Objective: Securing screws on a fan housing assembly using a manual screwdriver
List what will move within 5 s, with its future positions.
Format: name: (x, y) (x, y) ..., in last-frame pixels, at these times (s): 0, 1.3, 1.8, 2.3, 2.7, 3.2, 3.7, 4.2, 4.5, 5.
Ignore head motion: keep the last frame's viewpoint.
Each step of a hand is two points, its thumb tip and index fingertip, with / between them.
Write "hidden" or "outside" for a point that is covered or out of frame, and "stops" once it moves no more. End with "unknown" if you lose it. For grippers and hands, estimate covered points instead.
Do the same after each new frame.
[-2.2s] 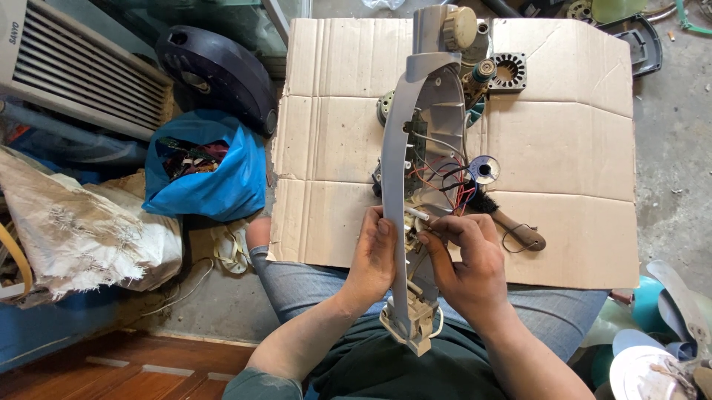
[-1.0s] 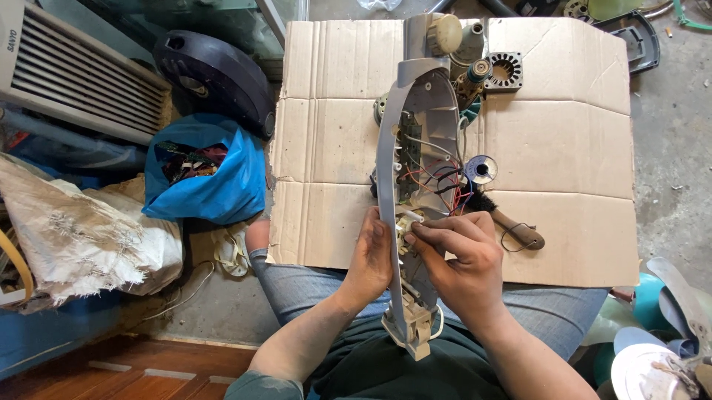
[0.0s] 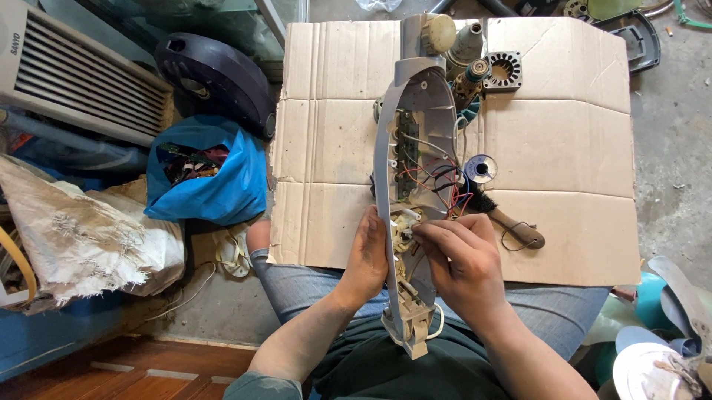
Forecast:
left hand: (377, 222)/(401, 219) (367, 202)/(389, 225) (368, 201)/(387, 225) (367, 204)/(383, 225) (371, 203)/(381, 231) (370, 204)/(382, 227) (361, 206)/(404, 214) (383, 217)/(391, 202) (372, 214)/(382, 192) (380, 219)/(388, 200)
right hand: (419, 232)/(410, 230) (408, 241)/(414, 224) (405, 243)/(410, 227) (405, 245)/(402, 230) (406, 244)/(410, 224) (405, 248)/(409, 228) (392, 240)/(386, 234) (392, 239)/(387, 228) (392, 241)/(387, 231) (399, 239)/(392, 232)

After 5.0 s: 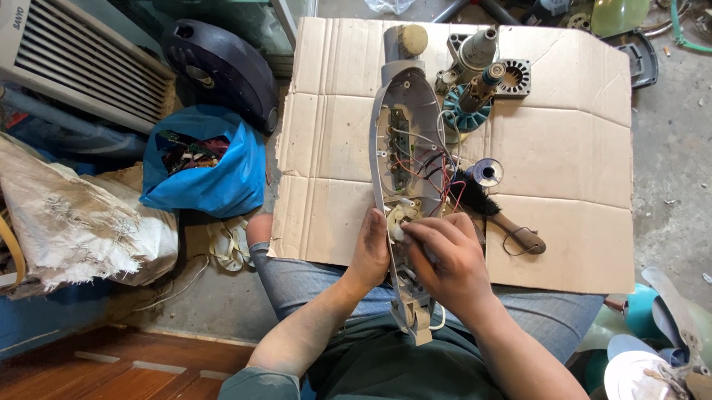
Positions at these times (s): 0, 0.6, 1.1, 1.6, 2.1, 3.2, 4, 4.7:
left hand: (387, 216)/(395, 198) (377, 215)/(390, 195) (382, 219)/(395, 209) (383, 219)/(388, 199) (382, 209)/(376, 184) (379, 216)/(394, 193) (382, 219)/(391, 191) (371, 212)/(385, 188)
right hand: (407, 235)/(401, 227) (408, 255)/(414, 252) (403, 259)/(411, 254) (418, 283)/(419, 265) (399, 232)/(400, 218) stops

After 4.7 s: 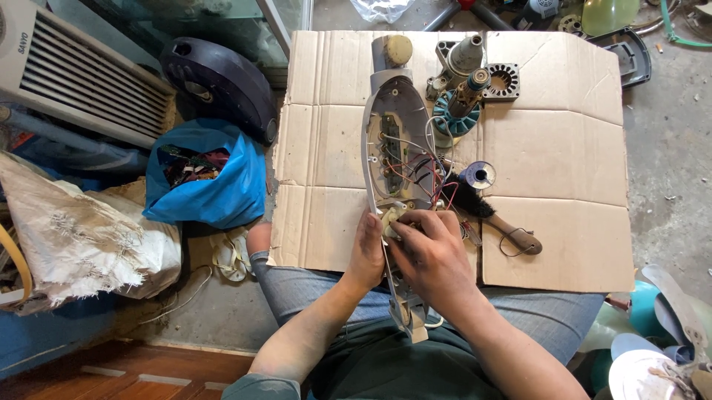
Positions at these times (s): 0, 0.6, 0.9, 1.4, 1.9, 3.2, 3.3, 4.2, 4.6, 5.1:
gray plastic fan housing with wiring: (399, 184) (390, 184) (380, 186) (344, 177) (335, 178) (386, 184) (382, 183) (383, 181) (390, 183) (391, 185)
round translucent plastic cover: hidden hidden hidden hidden hidden (441, 243) (440, 245) (415, 251) (394, 233) (390, 230)
left hand: (365, 216)/(379, 193) (374, 225)/(385, 209) (348, 207)/(383, 184) (311, 199)/(351, 173) (299, 207)/(333, 181) (375, 236)/(377, 213) (362, 228)/(379, 197) (368, 228)/(382, 201) (365, 224)/(388, 200) (361, 222)/(389, 198)
right hand: (389, 238)/(389, 225) (393, 248)/(389, 238) (432, 230)/(428, 214) (446, 240)/(449, 236) (377, 250)/(368, 238) (422, 260)/(442, 220) (433, 263)/(445, 220) (411, 273)/(416, 227) (385, 257)/(403, 223) (386, 257)/(396, 227)

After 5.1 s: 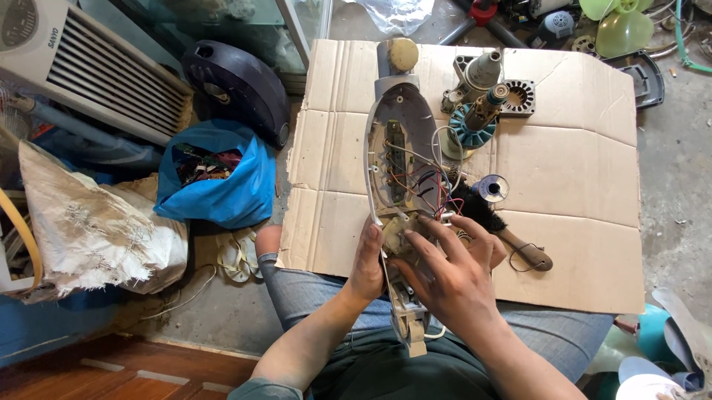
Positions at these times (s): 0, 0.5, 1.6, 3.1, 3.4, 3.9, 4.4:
left hand: (375, 229)/(402, 206) (378, 230)/(405, 209) (377, 227)/(405, 205) (381, 228)/(391, 201) (392, 226)/(386, 198) (383, 226)/(384, 199) (386, 233)/(389, 202)
right hand: (398, 265)/(409, 235) (399, 264)/(413, 227) (398, 261)/(413, 228) (398, 257)/(416, 226) (401, 261)/(417, 227) (401, 259)/(409, 240) (400, 263)/(427, 228)

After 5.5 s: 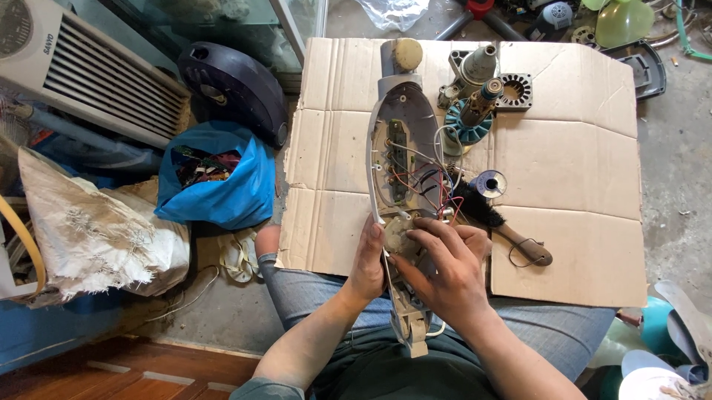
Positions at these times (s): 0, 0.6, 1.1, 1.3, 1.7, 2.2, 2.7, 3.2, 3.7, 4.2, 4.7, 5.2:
left hand: (377, 227)/(387, 200) (397, 236)/(393, 210) (406, 241)/(400, 215) (406, 243)/(400, 213) (403, 241)/(398, 213) (398, 240)/(398, 212) (394, 236)/(394, 209) (391, 234)/(393, 209) (392, 235)/(393, 208) (400, 241)/(396, 209) (399, 238)/(399, 212) (397, 234)/(396, 211)
right hand: (394, 256)/(408, 233) (398, 253)/(405, 229) (420, 253)/(442, 210) (418, 250)/(446, 207) (442, 240)/(444, 215) (467, 220)/(466, 209) (403, 249)/(402, 218) (396, 250)/(401, 218) (398, 247)/(400, 222) (398, 249)/(405, 219) (400, 251)/(416, 218) (401, 252)/(415, 215)

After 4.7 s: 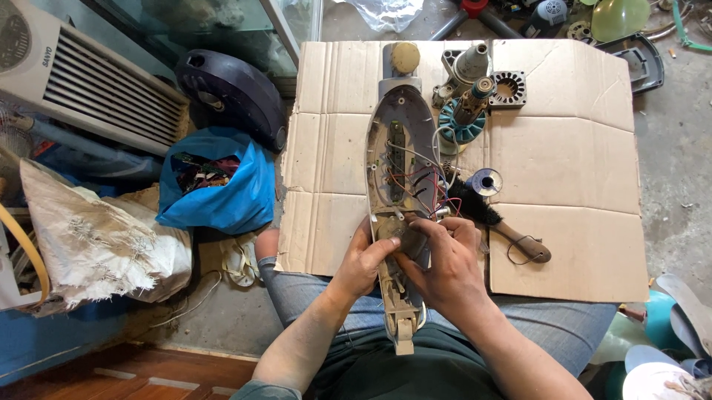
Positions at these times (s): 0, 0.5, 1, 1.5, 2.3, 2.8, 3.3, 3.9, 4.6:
gray plastic fan housing with wiring: (402, 196) (394, 192) (370, 187) (353, 182) (385, 190) (408, 198) (413, 201) (412, 200) (374, 196)
round translucent plastic cover: (396, 234) (392, 232) (374, 228) (365, 223) (386, 231) (397, 238) (399, 238) (398, 238) (374, 231)
left hand: (396, 239)/(396, 212) (394, 235)/(393, 212) (378, 229)/(374, 209) (365, 230)/(353, 210) (393, 238)/(387, 208) (405, 245)/(396, 224) (407, 245)/(400, 227) (405, 246)/(400, 217) (377, 238)/(371, 212)
right hand: (398, 252)/(412, 218) (398, 253)/(410, 216) (459, 225)/(463, 217) (430, 252)/(438, 254) (424, 244)/(429, 242) (407, 231)/(400, 233) (405, 229)/(403, 234) (421, 235)/(409, 228) (474, 230)/(476, 236)

